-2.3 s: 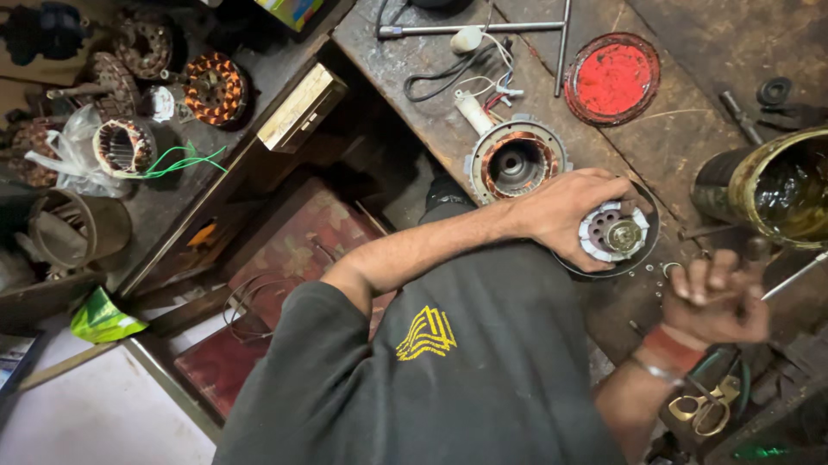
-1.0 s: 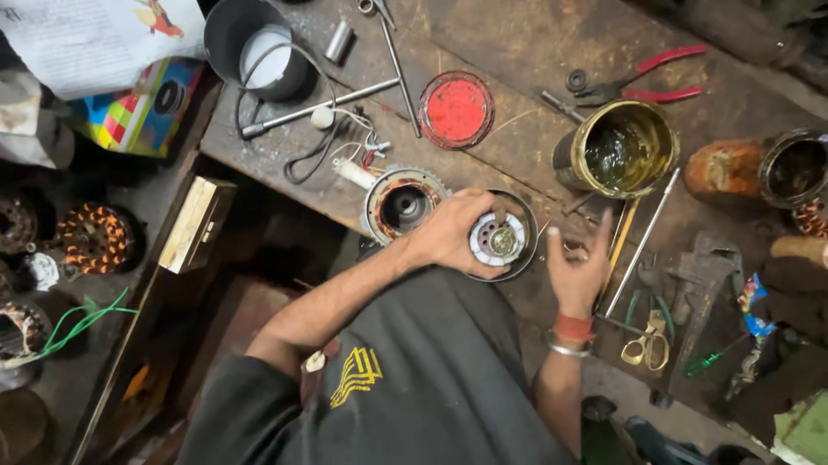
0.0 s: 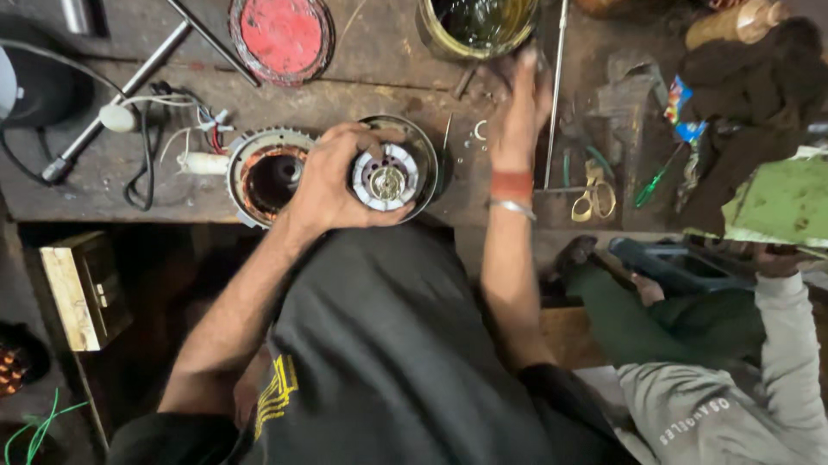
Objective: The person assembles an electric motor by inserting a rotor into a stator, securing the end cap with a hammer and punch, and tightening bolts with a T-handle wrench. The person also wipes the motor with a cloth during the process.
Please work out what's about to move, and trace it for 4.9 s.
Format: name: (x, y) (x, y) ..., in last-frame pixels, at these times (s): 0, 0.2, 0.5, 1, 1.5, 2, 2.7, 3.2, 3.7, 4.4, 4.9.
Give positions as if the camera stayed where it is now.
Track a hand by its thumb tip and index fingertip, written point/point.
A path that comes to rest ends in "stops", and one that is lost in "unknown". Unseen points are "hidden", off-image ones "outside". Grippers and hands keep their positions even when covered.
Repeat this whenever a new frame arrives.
rotor with grey end cap: (387, 173) (390, 179) (388, 182) (395, 178) (397, 181) (393, 178) (390, 179) (393, 190) (395, 177) (399, 171) (398, 170)
small metal washer: (481, 130) (481, 130) (481, 130) (481, 130) (479, 135) (415, 194) (409, 190) (416, 205) (413, 198) stops
left hand: (403, 203)/(374, 160) (409, 210)/(375, 163) (415, 229)/(384, 165) (406, 216)/(392, 154) (403, 220)/(398, 154) (403, 220)/(398, 146) (404, 230)/(400, 152) (395, 215)/(402, 160) (400, 209)/(393, 187) (398, 208)/(392, 194) (401, 205)/(396, 194)
right hand: (521, 67)/(522, 54) (511, 73)/(527, 53) (477, 100)/(503, 59) (472, 140)/(486, 107) (479, 135)/(488, 112) (416, 213)/(422, 192) (411, 220)/(429, 190) (434, 192)/(443, 162) (425, 191)/(433, 172) (438, 190)/(445, 163) (430, 191)/(441, 176)

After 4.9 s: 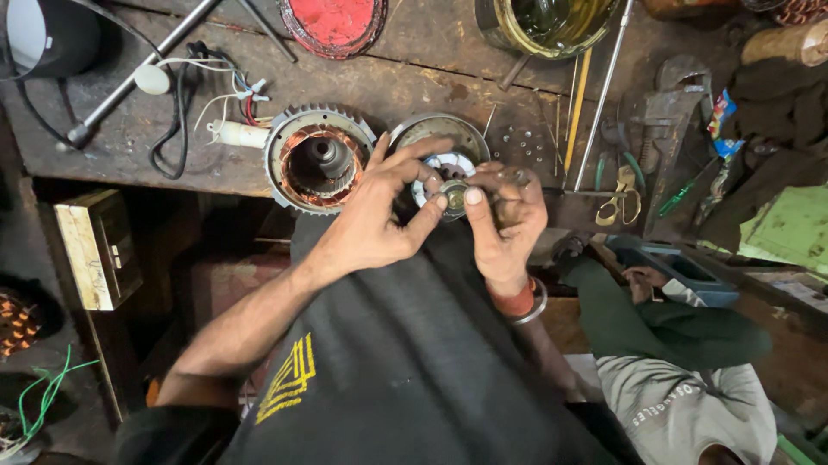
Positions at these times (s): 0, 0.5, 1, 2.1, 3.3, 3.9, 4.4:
rotor with grey end cap: (441, 168) (454, 163) (459, 165) (448, 170) (436, 187) (444, 183) (453, 168)
small metal washer: (455, 198) (468, 188) (471, 192) (465, 187) (461, 209) hidden hidden
left hand: (439, 206)/(435, 194) (453, 199)/(448, 186) (458, 209)/(450, 195) (458, 218)/(458, 163) (436, 235)/(451, 195) (448, 220)/(457, 164) (458, 207)/(459, 128)
right hand: (470, 193)/(484, 178) (476, 198)/(513, 163) (478, 204)/(508, 169) (484, 180)/(500, 169) (459, 233)/(467, 168) (587, 56)/(608, 50) (568, 89)/(660, 49)

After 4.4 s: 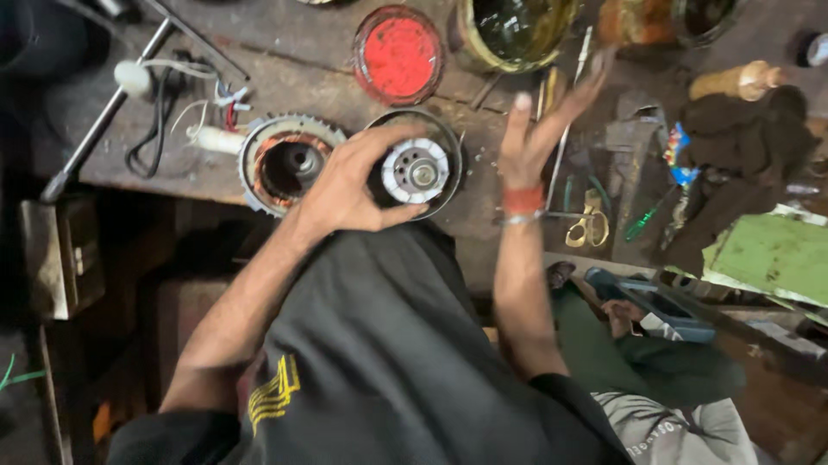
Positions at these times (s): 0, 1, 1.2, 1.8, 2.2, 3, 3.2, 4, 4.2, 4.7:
rotor with grey end cap: (414, 168) (417, 172) (412, 173) (405, 165) (422, 154) (421, 188) (421, 182) (422, 179) (421, 158) (366, 81)
round red lid: (399, 56) (399, 56) (399, 56) (399, 56) (399, 56) (384, 49) (383, 48) (441, 21) outside (526, 33)
left hand: (420, 206)/(418, 130) (431, 204)/(421, 117) (429, 199)/(415, 112) (437, 207)/(425, 121) (434, 211)/(424, 132) (396, 232)/(402, 174) (390, 225)/(390, 165) (398, 214)/(402, 152) (401, 208)/(426, 162) (407, 132)/(448, 110)
right hand: (521, 104)/(600, 70) (493, 102)/(562, 23) (482, 112)/(556, 45) (528, 81)/(564, 10) (507, 71)/(543, 16) (388, 93)/(372, 17) (383, 99)/outside (482, 69)/(489, 42) (577, 44)/(585, 12) (699, 112)/(752, 100)

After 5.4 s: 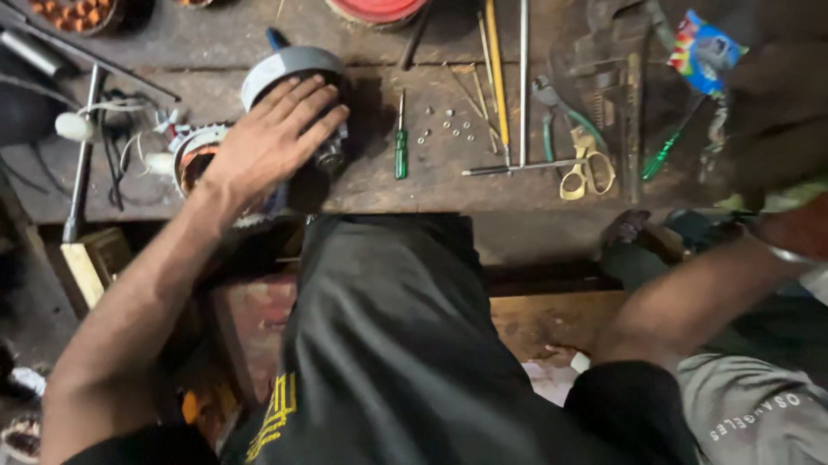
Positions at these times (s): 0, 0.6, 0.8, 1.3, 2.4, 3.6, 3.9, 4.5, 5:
rotor with grey end cap: (300, 101) (274, 105) stops
dark brown cloth: (783, 123) (659, 305) (501, 364) (417, 274) (434, 257) (468, 193) (466, 180) (534, 214) (667, 197)
left hand: (303, 139)/(338, 103) (359, 267)/(369, 212) (459, 288)/(475, 250) (417, 277)/(432, 261) (403, 255)/(417, 254) (423, 217)/(440, 220) (434, 198)/(430, 212) (478, 303)/(496, 240) (573, 309)/(566, 222)
right hand: (717, 54)/(770, 38) (553, 251)/(600, 216) (424, 347)/(456, 314) (343, 385)/(412, 350) (371, 298)/(404, 283) (423, 270)/(433, 256) (421, 257)/(425, 261) (494, 292)/(488, 242) (596, 265)/(591, 265)

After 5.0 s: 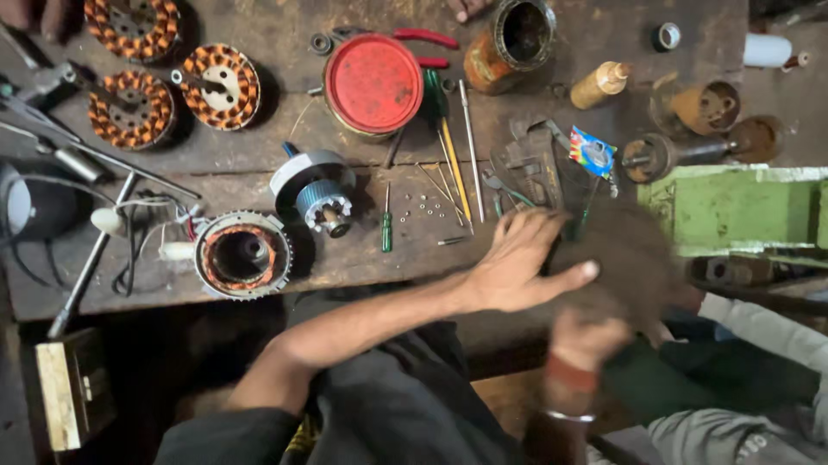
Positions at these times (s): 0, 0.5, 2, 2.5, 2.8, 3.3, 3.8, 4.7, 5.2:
rotor with grey end cap: (317, 194) (317, 194) (317, 194) (155, 179) (176, 201) (215, 211) (132, 240) (74, 263) (83, 263)
grey stator housing with copper windings: (242, 254) (242, 254) (130, 232) (163, 244) (156, 248) (163, 250) (158, 250) (152, 255) (162, 249)
dark brown cloth: (621, 269) (610, 94) stops
left hand: (586, 274)/(566, 226) (162, 337)/(182, 326) (112, 234)/(139, 243) (147, 262)/(171, 264) (146, 264)/(161, 269) (140, 256)/(166, 265) (134, 260)/(167, 268) (133, 260)/(166, 268) (137, 258)/(174, 263)
right hand: (586, 289)/(583, 290) (534, 196)/(537, 183) (345, 118)/(386, 82) (225, 171)/(245, 163) (239, 169)/(250, 178) (268, 127)/(273, 138) (160, 188)/(174, 220) (111, 228)/(148, 244) (126, 222)/(159, 244)

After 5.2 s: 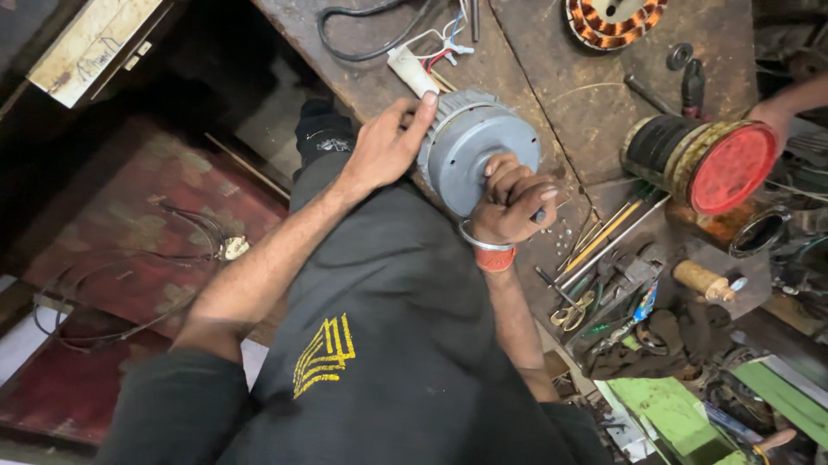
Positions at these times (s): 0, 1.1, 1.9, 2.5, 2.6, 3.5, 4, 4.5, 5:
rotor with grey end cap: (481, 161) (498, 179) (512, 171) (525, 181) (528, 171) (522, 180) (528, 151) (522, 163) (478, 152)
grey stator housing with copper windings: (455, 127) (468, 135) (481, 122) (494, 161) (499, 148) (492, 154) (492, 132) (489, 120) (499, 108)
left hand: (433, 106)/(421, 116) (491, 113)/(467, 88) (485, 169)/(478, 83) (470, 174)/(477, 73) (468, 168)/(469, 69) (431, 157)/(426, 97) (502, 170)/(470, 67) (487, 158)/(465, 80) (471, 128)/(455, 76)
right hand: (558, 192)/(517, 200) (563, 249)/(521, 243) (574, 239)/(524, 241) (565, 210)/(555, 211) (536, 206)/(550, 200) (517, 209)/(543, 204) (595, 214)/(561, 229) (590, 199)/(544, 217) (549, 254)/(573, 229)

